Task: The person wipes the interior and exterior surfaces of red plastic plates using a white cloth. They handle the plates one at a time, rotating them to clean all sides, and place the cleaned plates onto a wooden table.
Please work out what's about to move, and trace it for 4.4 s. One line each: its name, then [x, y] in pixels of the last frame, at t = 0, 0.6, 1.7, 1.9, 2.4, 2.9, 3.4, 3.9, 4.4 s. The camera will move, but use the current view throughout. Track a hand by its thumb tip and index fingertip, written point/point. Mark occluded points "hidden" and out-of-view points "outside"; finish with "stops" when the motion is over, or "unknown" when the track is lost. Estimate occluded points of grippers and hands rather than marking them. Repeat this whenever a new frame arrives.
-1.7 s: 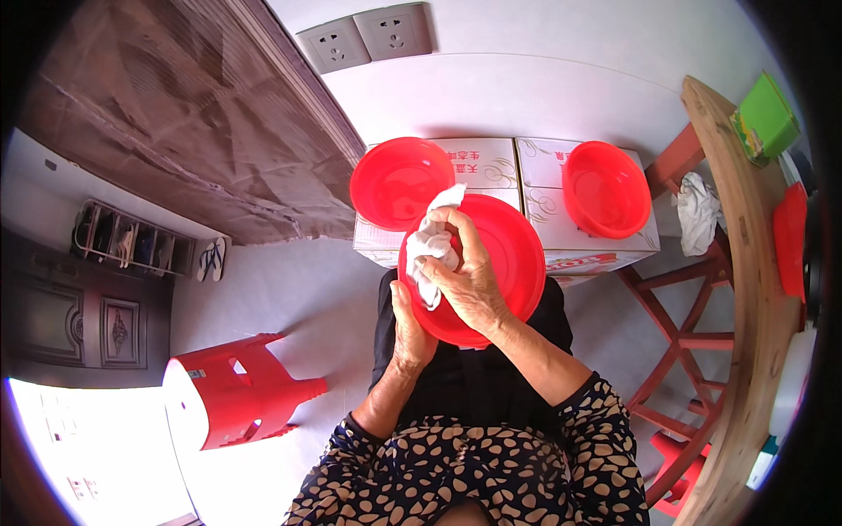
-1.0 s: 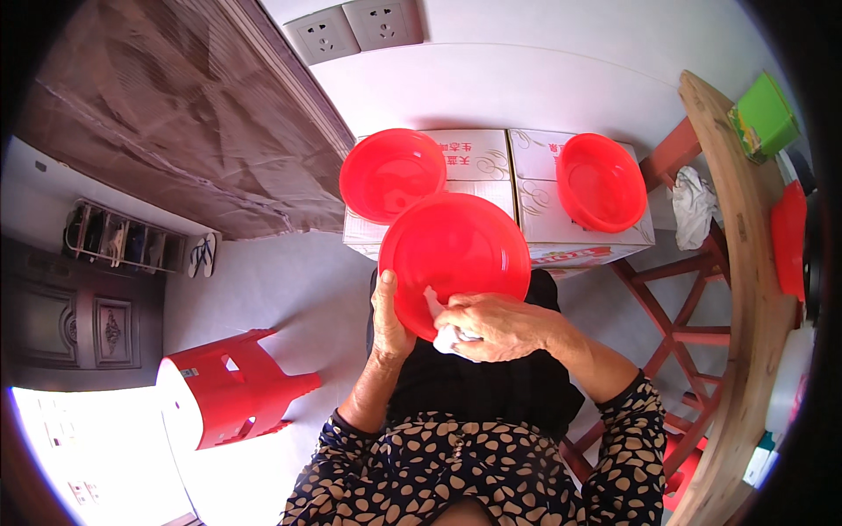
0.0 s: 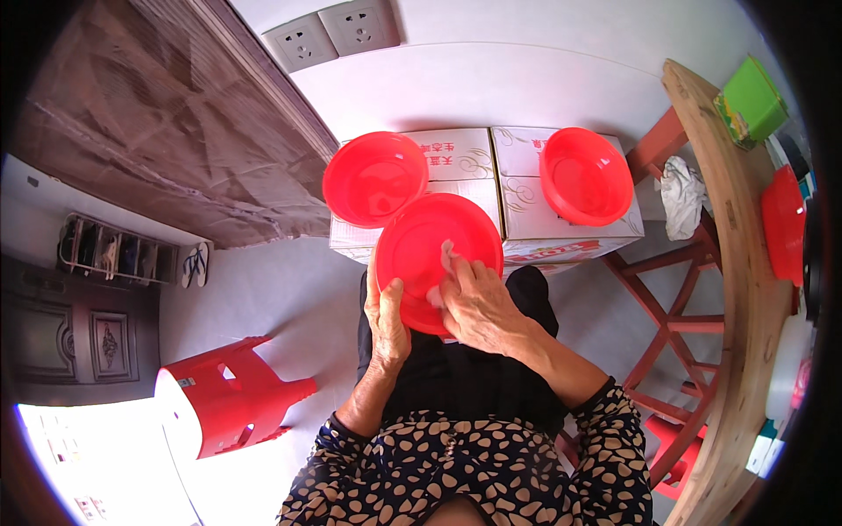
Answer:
red plastic bowl: [438, 264] [477, 286] [462, 288] [445, 295] [451, 306] [441, 296] [451, 297] [436, 267] [431, 277]
white cloth: [443, 279] [477, 346] [473, 232] [450, 264] [463, 277] [432, 299] [471, 250] [461, 288] [474, 241]
left hand: [395, 279]/[385, 248] [464, 360]/[460, 302] [470, 331]/[471, 318] [456, 324]/[459, 309] [459, 343]/[460, 331] [467, 337]/[458, 319] [465, 346]/[461, 324] [444, 327]/[436, 309] [437, 329]/[424, 289]
right hand: [452, 308]/[453, 286] [479, 351]/[481, 339] [463, 234]/[470, 230] [449, 273]/[448, 251] [458, 279]/[455, 256] [433, 302]/[429, 290] [453, 242]/[457, 235] [404, 330]/[393, 317] [476, 236]/[483, 218]

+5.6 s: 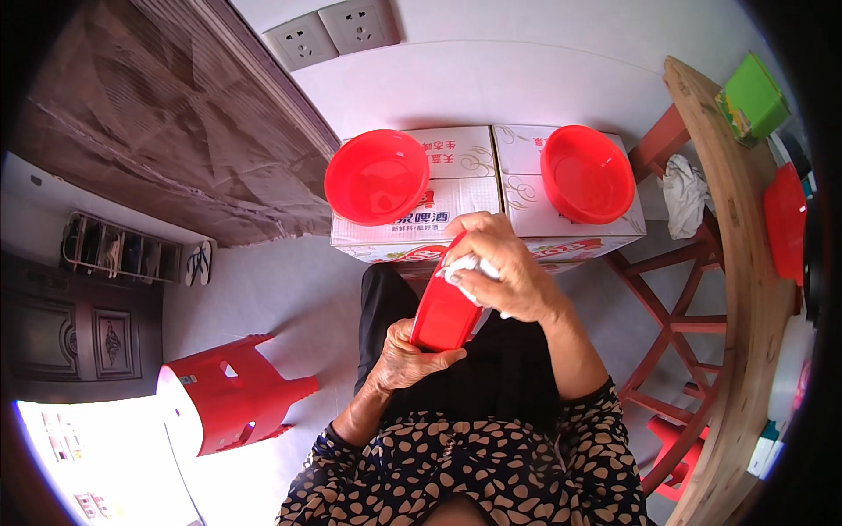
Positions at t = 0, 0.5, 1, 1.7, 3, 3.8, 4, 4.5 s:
red plastic bowl: [451, 300] [454, 311] [458, 298] [446, 303] [442, 298] [432, 302] [454, 298] [458, 302]
white cloth: [472, 274] [463, 298] [485, 252] [458, 275] [456, 262] [438, 287] [491, 249] [471, 270]
left hand: [462, 353]/[458, 334] [473, 357]/[467, 312] [467, 351]/[463, 323] [462, 354]/[455, 324] [466, 343]/[450, 305] [459, 351]/[444, 311] [460, 359]/[448, 323] [478, 345]/[463, 295]
right hand: [459, 278]/[456, 264] [450, 304]/[455, 295] [467, 250]/[468, 240] [448, 278]/[452, 265] [447, 265]/[452, 251] [432, 294]/[436, 276] [472, 245]/[470, 240] [463, 280]/[457, 267]

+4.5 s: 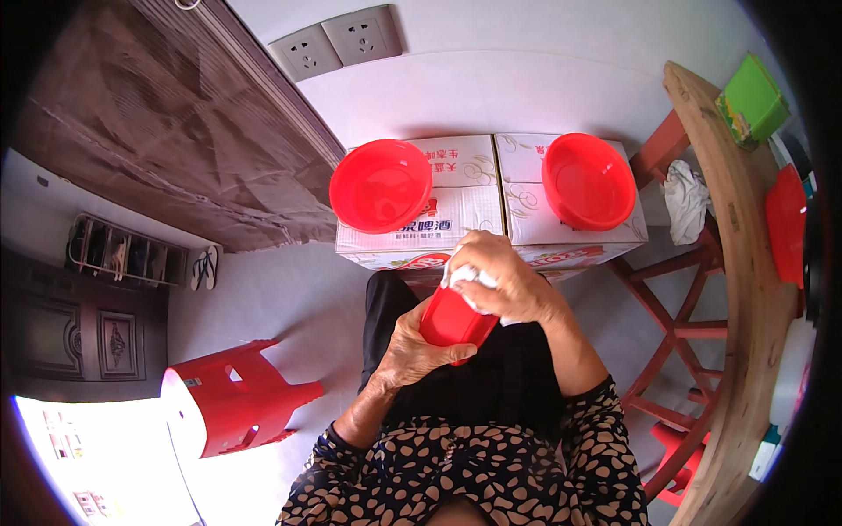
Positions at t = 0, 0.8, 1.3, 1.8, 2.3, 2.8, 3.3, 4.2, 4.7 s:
red plastic bowl: [459, 309] [456, 299] [444, 304] [439, 274] [459, 259] [468, 281] [454, 259] [450, 266] [467, 291]
white cloth: [471, 277] [492, 257] [480, 261] [484, 288] [434, 302] [498, 239] [437, 299] [461, 324] [500, 264]
left hand: [478, 352]/[464, 302] [465, 356]/[452, 314] [454, 356]/[436, 305] [428, 307]/[415, 265] [466, 301]/[462, 273] [434, 283]/[458, 272] [453, 295]/[429, 269] [415, 276]/[439, 265] [491, 335]/[485, 319]
right hand: [463, 288]/[457, 275] [478, 246]/[473, 241] [469, 248]/[461, 249] [486, 286]/[490, 247] [451, 323]/[433, 297] [497, 216]/[488, 212] [437, 326]/[429, 312] [477, 309]/[473, 278] [504, 240]/[503, 221]

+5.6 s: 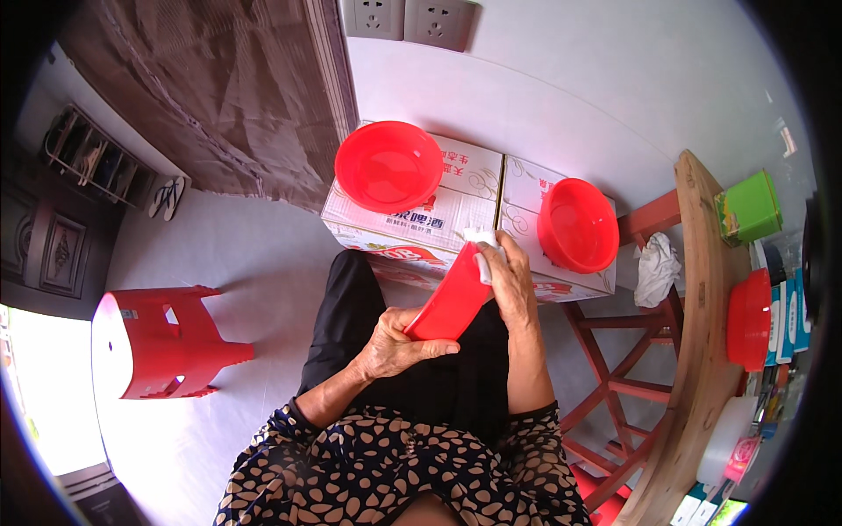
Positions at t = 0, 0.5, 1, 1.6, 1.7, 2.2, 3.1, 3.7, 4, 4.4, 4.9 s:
red plastic bowl: [453, 296] [424, 264] [460, 272] [438, 281] [431, 277] [438, 292] [438, 281] [439, 285] [442, 281] [438, 281] [437, 274]
white cloth: [483, 251] [461, 310] [512, 293] [499, 294] [524, 286] [449, 301] [424, 261] [400, 273] [402, 252] [397, 273] [450, 234]
left hand: [456, 348]/[455, 332] [426, 295]/[422, 275] [464, 330]/[460, 327] [395, 284]/[388, 248] [392, 280]/[388, 245] [403, 273]/[404, 252] [392, 268]/[394, 245] [367, 273]/[392, 256] [367, 272]/[386, 253] [369, 265]/[391, 253] [396, 263]/[400, 243]
right hand: [482, 242]/[477, 242] [478, 283]/[460, 286] [502, 290]/[528, 262] [498, 290]/[513, 262] [527, 278]/[538, 259] [456, 300]/[458, 268] [430, 276]/[436, 252] [400, 275]/[407, 256] [400, 254]/[407, 235] [396, 282]/[397, 271] [456, 242]/[459, 233]

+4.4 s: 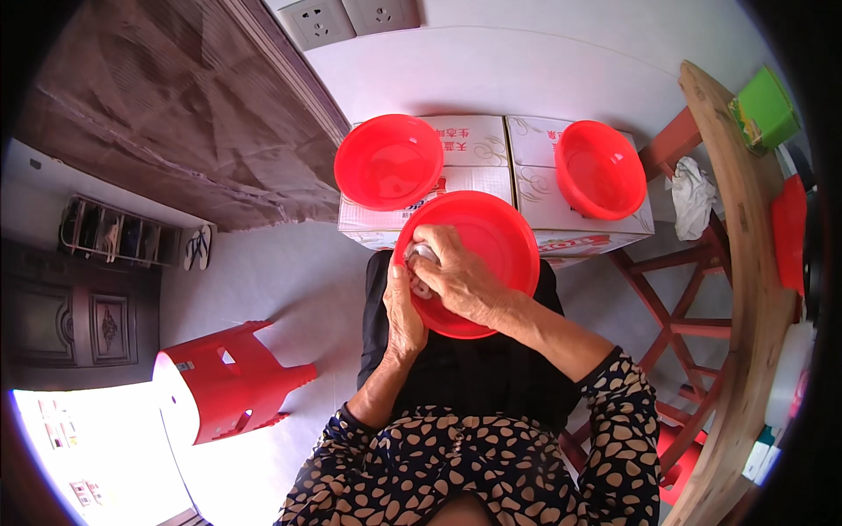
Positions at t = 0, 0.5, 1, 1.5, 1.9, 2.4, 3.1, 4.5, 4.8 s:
white cloth: [421, 267] [467, 214] [475, 244] [430, 292] [457, 243] [459, 319] [449, 282] [425, 250] [470, 215]
left hand: [393, 266]/[413, 247] [416, 259]/[418, 236] [415, 259]/[416, 234] [402, 265]/[407, 238] [404, 265]/[410, 235] [398, 265]/[401, 236] [403, 267]/[406, 236] [410, 260]/[418, 239] [414, 263]/[417, 236]
right hand: [423, 277]/[421, 265] [475, 220]/[476, 210] [482, 247]/[488, 230] [442, 296]/[423, 270] [477, 261]/[470, 223] [471, 322]/[465, 314] [456, 281]/[447, 264] [437, 269]/[437, 260] [480, 229]/[481, 223]

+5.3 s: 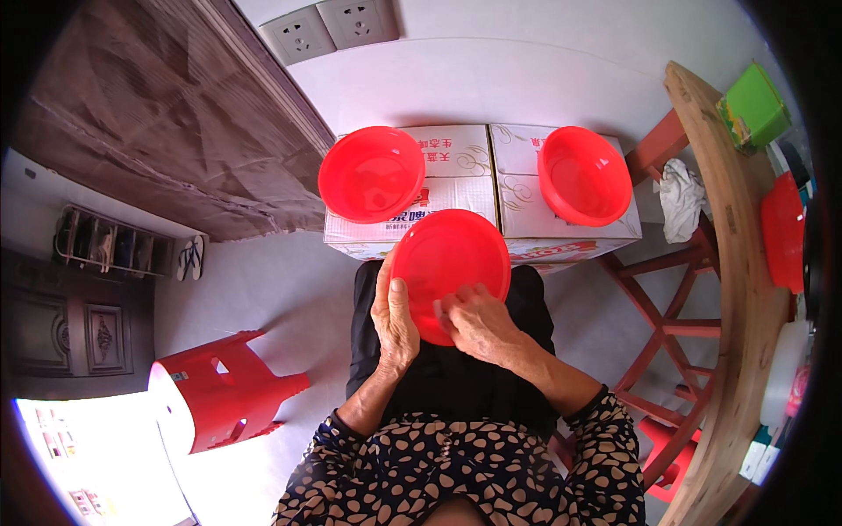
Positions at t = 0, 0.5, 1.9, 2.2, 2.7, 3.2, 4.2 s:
red plastic bowl: [450, 276] [367, 236] [377, 176] [372, 173] [372, 173] [372, 173] hidden
white cloth: [442, 313] [500, 196] [506, 197] [506, 197] [506, 197] [506, 197] hidden
red plastic bowl: [584, 176] [584, 176] [584, 176] [584, 176] [586, 183] [558, 174] [557, 155]
left hand: [396, 277]/[397, 247] [308, 266]/[306, 239] [329, 179]/[326, 166] [323, 177]/[313, 166] [509, 163]/[499, 142] [526, 155]/[526, 141] [537, 129]/[520, 124]
right hand: [445, 318]/[451, 312] [504, 202]/[509, 182] [421, 179]/[437, 151] [416, 186]/[437, 161] [631, 200]/[636, 205] [597, 199]/[602, 199] [593, 191]/[593, 192]

